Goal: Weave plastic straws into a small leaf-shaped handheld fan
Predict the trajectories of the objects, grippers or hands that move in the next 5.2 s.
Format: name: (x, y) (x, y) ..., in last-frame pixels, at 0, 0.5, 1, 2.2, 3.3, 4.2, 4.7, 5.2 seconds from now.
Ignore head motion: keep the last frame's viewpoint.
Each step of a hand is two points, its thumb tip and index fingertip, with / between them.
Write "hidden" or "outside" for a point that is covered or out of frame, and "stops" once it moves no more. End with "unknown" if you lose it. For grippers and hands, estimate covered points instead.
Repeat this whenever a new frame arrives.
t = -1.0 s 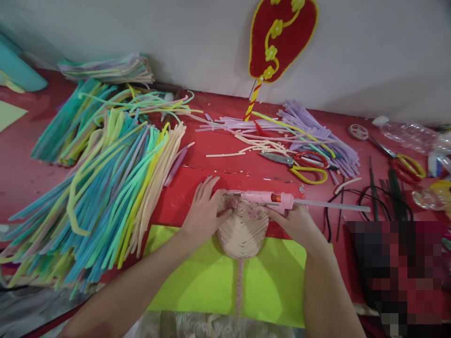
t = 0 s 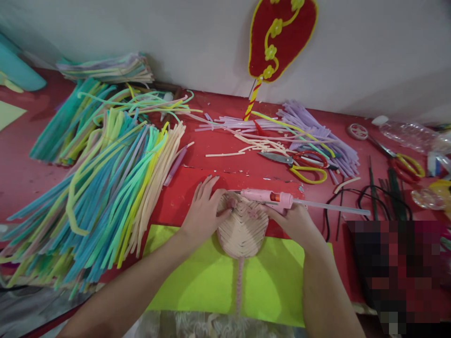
pink hot glue gun: (272, 198) (273, 197) (273, 198) (272, 206) (319, 196) stops
small pink flower trim: (242, 208) (242, 208) (242, 208) (242, 208) (242, 208) (242, 206) (249, 194) (250, 184)
right hand: (262, 207)/(269, 214) (263, 207)/(276, 217) (264, 207)/(275, 217) (263, 213)/(265, 213) (319, 194)/(320, 209) (259, 215)/(256, 211) (268, 197)/(265, 198) (269, 186)/(266, 186)

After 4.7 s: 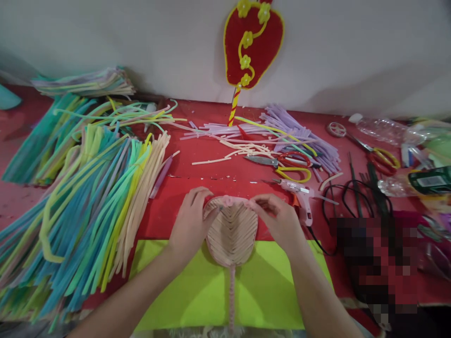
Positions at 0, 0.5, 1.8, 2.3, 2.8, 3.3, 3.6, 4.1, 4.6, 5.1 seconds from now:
small pink flower trim: (235, 201) (237, 190) (230, 198) (231, 199) (231, 200) (230, 199) (229, 201) (232, 200) (232, 200) (238, 202)
left hand: (216, 207)/(214, 196) (213, 199)/(214, 202) (223, 200)/(221, 202) (224, 200)/(219, 202) (223, 200)/(218, 200) (223, 200)/(216, 199) (222, 200)/(216, 200) (224, 201)/(219, 195) (223, 203)/(224, 198) (230, 207)/(232, 204)
right hand: (252, 203)/(250, 203) (254, 192)/(252, 191) (242, 197)/(241, 196) (243, 198)/(241, 196) (243, 198)/(242, 196) (244, 201)/(242, 198) (242, 205)/(240, 203) (242, 204)/(241, 200) (242, 203)/(240, 203) (242, 202)/(243, 203)

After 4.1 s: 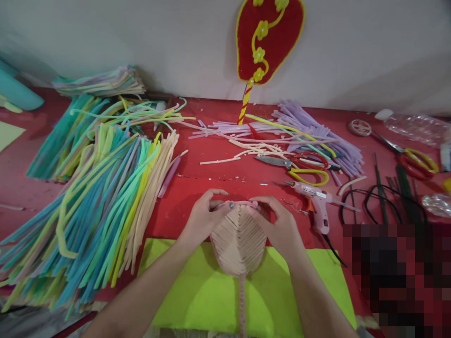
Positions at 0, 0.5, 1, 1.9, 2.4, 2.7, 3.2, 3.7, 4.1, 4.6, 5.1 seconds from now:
small pink flower trim: (241, 203) (241, 203) (247, 205) (246, 205) (245, 206) (240, 206) (242, 207) (250, 209) (249, 208) (247, 209) (245, 208)
left hand: (233, 204)/(228, 196) (231, 206)/(233, 200) (239, 210)/(241, 207) (235, 208)/(241, 207) (237, 207)/(241, 204) (228, 203)/(231, 197) (231, 210)/(236, 204) (250, 218)/(247, 205) (248, 213)/(247, 207) (247, 218)/(242, 204) (244, 215)/(244, 203)
right hand: (252, 208)/(251, 203) (252, 206)/(250, 206) (252, 205)/(252, 206) (251, 206)/(250, 207) (249, 207)/(249, 208) (250, 207)/(248, 207) (255, 213)/(249, 206) (260, 210)/(252, 207) (260, 210)/(254, 206) (256, 210)/(254, 211) (253, 211)/(252, 213)

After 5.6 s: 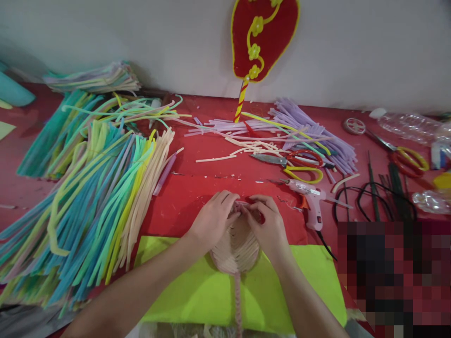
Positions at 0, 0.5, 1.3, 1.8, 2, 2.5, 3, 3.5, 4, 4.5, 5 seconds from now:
pink hot glue gun: (311, 196) (311, 196) (313, 197) (326, 195) (341, 190) (301, 184) (297, 187) stops
peach woven leaf-shaped fan: (235, 240) (236, 243) (234, 245) (235, 246) (231, 228) (237, 226) stops
small pink flower trim: (239, 206) (238, 207) (229, 208) (233, 208) (233, 208) (239, 196) (240, 196) (241, 195) (241, 196) (240, 193) (238, 192)
left hand: (238, 212)/(240, 203) (239, 215)/(240, 205) (218, 208)/(213, 198) (217, 213)/(212, 210) (215, 199)/(210, 195) (238, 205)/(238, 193) (245, 198)/(246, 196) (245, 199)/(245, 196) (245, 200)/(245, 196) (243, 194)/(239, 180) (225, 181)/(232, 181)
right hand: (247, 209)/(246, 212) (247, 209)/(246, 212) (314, 206)/(317, 204) (329, 205)/(326, 203) (339, 202)/(337, 199) (285, 198)/(306, 189) (285, 202)/(303, 193) stops

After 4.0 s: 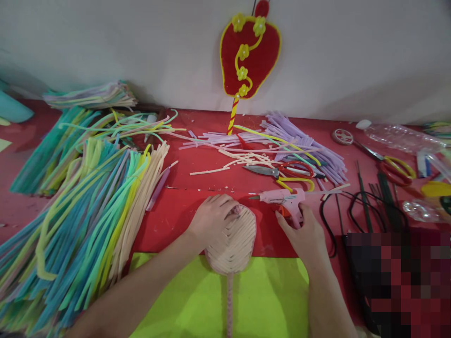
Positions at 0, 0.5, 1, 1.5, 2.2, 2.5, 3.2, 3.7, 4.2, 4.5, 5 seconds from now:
left hand: (238, 214)/(238, 209) (236, 209)/(232, 194) (218, 196)/(225, 195) (225, 207)/(229, 196) (227, 208)/(235, 202) (227, 208)/(234, 201) (189, 180)/(200, 182) (208, 198)/(214, 195) (212, 207)/(216, 198) (218, 201)/(222, 195) (241, 215)/(240, 207)

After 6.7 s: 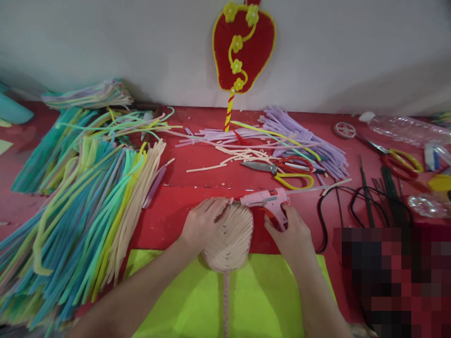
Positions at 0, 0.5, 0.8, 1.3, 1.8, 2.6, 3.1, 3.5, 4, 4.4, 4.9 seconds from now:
pink hot glue gun: (269, 202) (269, 202) (270, 202) (270, 203) (270, 202) (271, 203) (272, 203) (275, 202) (287, 197) stops
left hand: (225, 209)/(229, 204) (227, 210)/(231, 205) (227, 211)/(231, 206) (228, 210)/(231, 206) (228, 209)/(231, 205) (235, 212)/(236, 203) (234, 210)/(236, 205) (235, 209)/(236, 205) (233, 209)/(236, 206) (232, 210)/(236, 205) (223, 204)/(233, 195)
right hand: (268, 216)/(277, 205) (270, 217)/(277, 206) (271, 217)/(277, 207) (271, 217)/(278, 207) (272, 218)/(278, 208) (273, 216)/(278, 208) (271, 217)/(280, 208) (271, 218)/(284, 207) (295, 209)/(302, 202) (248, 226)/(239, 211) (238, 225)/(233, 213)

